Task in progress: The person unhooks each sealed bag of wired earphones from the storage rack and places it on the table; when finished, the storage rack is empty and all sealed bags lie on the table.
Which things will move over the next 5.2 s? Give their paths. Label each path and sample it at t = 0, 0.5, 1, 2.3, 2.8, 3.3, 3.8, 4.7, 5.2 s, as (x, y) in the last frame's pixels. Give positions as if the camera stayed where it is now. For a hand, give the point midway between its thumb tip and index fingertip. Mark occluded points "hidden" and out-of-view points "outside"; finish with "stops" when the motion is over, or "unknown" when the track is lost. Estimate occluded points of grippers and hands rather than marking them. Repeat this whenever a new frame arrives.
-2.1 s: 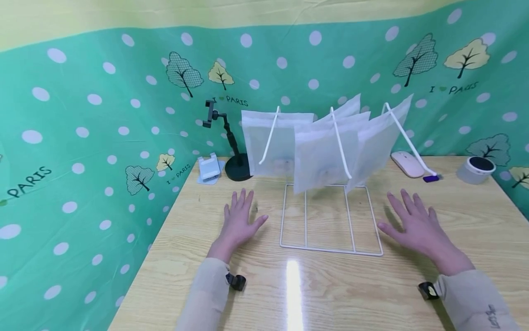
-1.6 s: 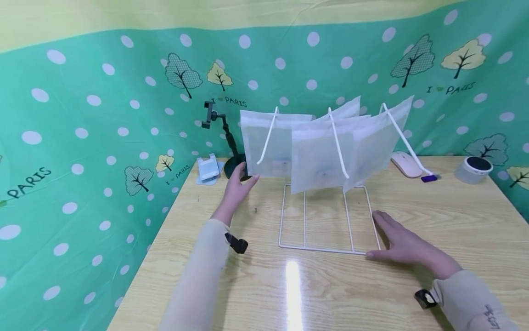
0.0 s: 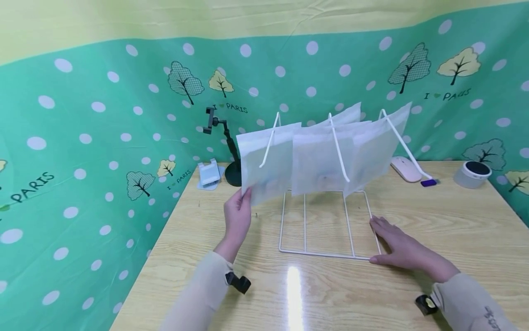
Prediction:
white sealed bag of earphones: (267, 165) (261, 180) (247, 203) (253, 221) stops
white sealed bag of earphones: (324, 160) (324, 160) (324, 160) (324, 160) (324, 160) (324, 160) (324, 160) (327, 160) (332, 169)
left hand: (249, 186) (242, 207) (224, 232) (229, 224) (228, 225) (268, 204) (294, 189) (309, 185) (309, 193)

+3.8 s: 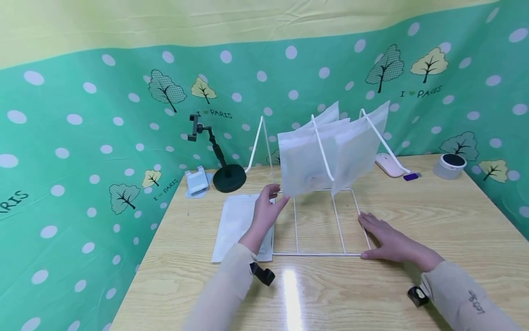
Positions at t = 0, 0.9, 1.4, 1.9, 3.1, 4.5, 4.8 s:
white sealed bag of earphones: (308, 160) (312, 161) (316, 169) (317, 180) (325, 213) (177, 206) (182, 225)
left hand: (281, 191) (296, 187) (296, 194) (294, 207) (292, 238) (155, 227) (152, 238)

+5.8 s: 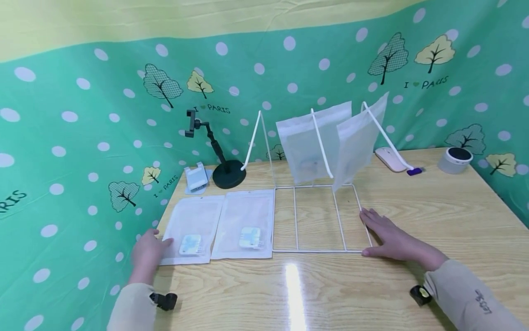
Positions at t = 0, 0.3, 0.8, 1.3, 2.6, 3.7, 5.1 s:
white sealed bag of earphones: (359, 141) (359, 141) (359, 141) (359, 141) (359, 141) (360, 147) (391, 190)
left hand: (158, 237) (196, 217) (278, 235) (280, 235) unknown

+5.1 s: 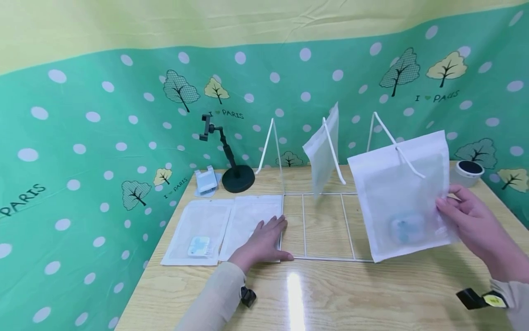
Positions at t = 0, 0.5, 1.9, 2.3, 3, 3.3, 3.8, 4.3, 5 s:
white sealed bag of earphones: (404, 197) (418, 213) (451, 204) (420, 220) (411, 228) (405, 232) stops
right hand: (436, 200) (453, 213) (483, 213) (452, 221) (441, 225) (443, 228) (410, 205) (368, 181) (347, 148)

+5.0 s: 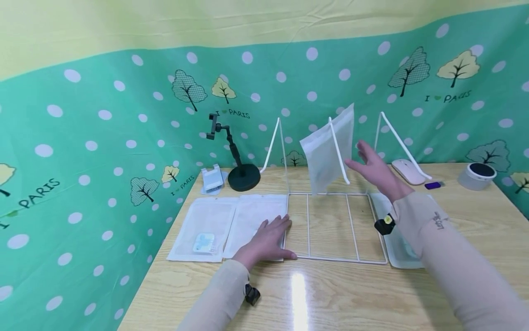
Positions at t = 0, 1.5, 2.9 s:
white sealed bag of earphones: (329, 150) (337, 161) (350, 202)
right hand: (353, 149) (356, 167) (377, 202)

